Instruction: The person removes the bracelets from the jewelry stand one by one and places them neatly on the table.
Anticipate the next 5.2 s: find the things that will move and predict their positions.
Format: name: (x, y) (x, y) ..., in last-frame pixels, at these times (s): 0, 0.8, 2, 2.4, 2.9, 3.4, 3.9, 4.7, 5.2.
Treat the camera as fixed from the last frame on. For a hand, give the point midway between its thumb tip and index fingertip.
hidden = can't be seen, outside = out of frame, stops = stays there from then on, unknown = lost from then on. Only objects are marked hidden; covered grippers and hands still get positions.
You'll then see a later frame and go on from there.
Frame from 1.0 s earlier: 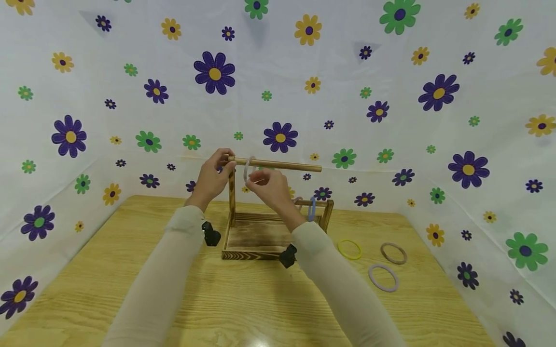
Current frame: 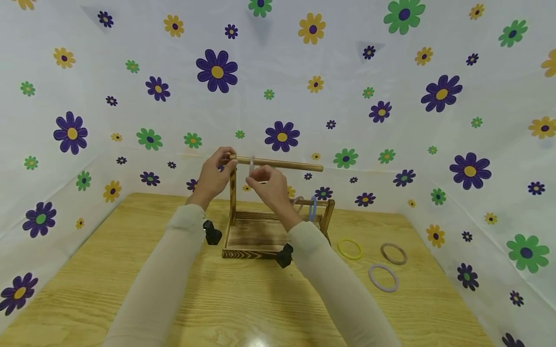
translucent white bracelet: (252, 169) (261, 169) (284, 171) (290, 172) (298, 171) (305, 171) (313, 171) (327, 172) (335, 175)
right hand: (251, 177) (264, 174) (285, 174) (291, 174) (300, 173) (307, 174) (316, 174) (329, 175) (337, 177)

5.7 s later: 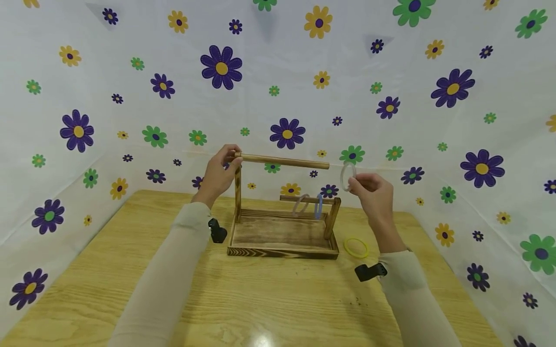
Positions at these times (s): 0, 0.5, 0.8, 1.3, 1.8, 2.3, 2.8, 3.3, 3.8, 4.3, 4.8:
translucent white bracelet: (348, 177) (350, 189) (352, 200) (355, 214) (353, 228) (352, 239) (352, 248) (352, 254) (352, 257) (352, 262) (352, 264)
right hand: (350, 178) (355, 189) (358, 199) (363, 211) (361, 218) (359, 228) (359, 235) (357, 241) (357, 245) (356, 248) (356, 250)

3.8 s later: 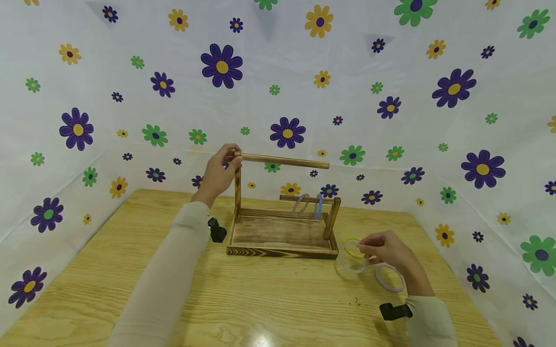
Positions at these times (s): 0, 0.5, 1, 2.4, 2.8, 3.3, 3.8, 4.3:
translucent white bracelet: (352, 257) (351, 262) (352, 264) (353, 270) (354, 271) stops
right hand: (357, 245) (356, 248) (356, 250) (356, 258) (356, 258) (354, 260) stops

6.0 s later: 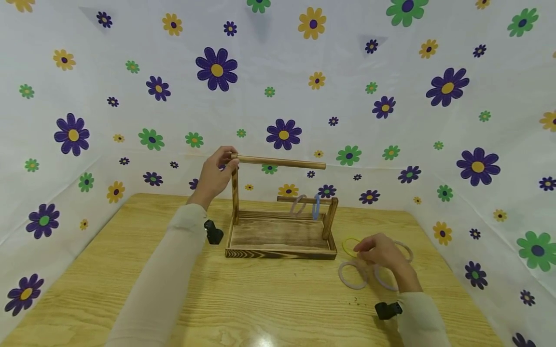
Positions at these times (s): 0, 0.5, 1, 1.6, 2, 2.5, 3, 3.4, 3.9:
right hand: (356, 251) (331, 227) (316, 218) (301, 215) (296, 213) (293, 211) stops

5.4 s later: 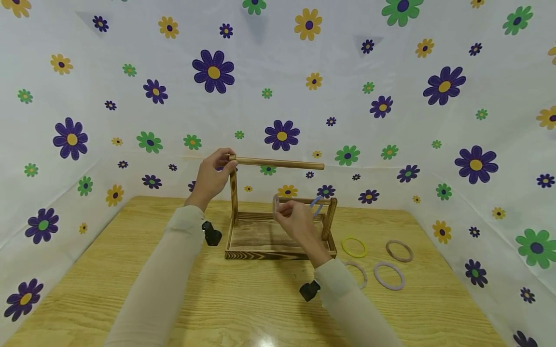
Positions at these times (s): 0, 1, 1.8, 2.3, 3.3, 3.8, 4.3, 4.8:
dusty pink bracelet: (276, 207) (278, 213) (282, 226) (288, 231) (294, 245) (299, 254) (304, 262) (310, 270)
right hand: (278, 211) (284, 213) (293, 220) (297, 223) (303, 234) (307, 242) (310, 248) (316, 257)

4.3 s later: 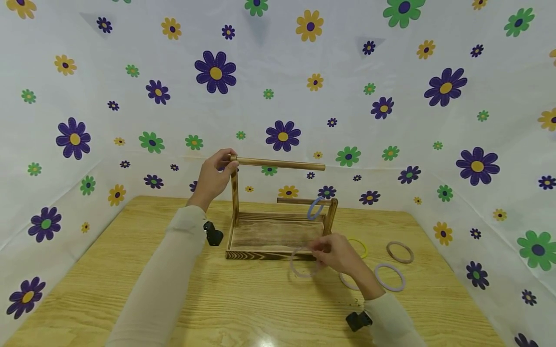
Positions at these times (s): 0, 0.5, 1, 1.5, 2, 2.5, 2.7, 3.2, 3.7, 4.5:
dusty pink bracelet: (304, 262) (310, 271) (314, 276) (316, 277) (318, 280) stops
right hand: (311, 249) (317, 258) (320, 262) (321, 263) (320, 267) (322, 270) (322, 270) (324, 270) (322, 247) (314, 207)

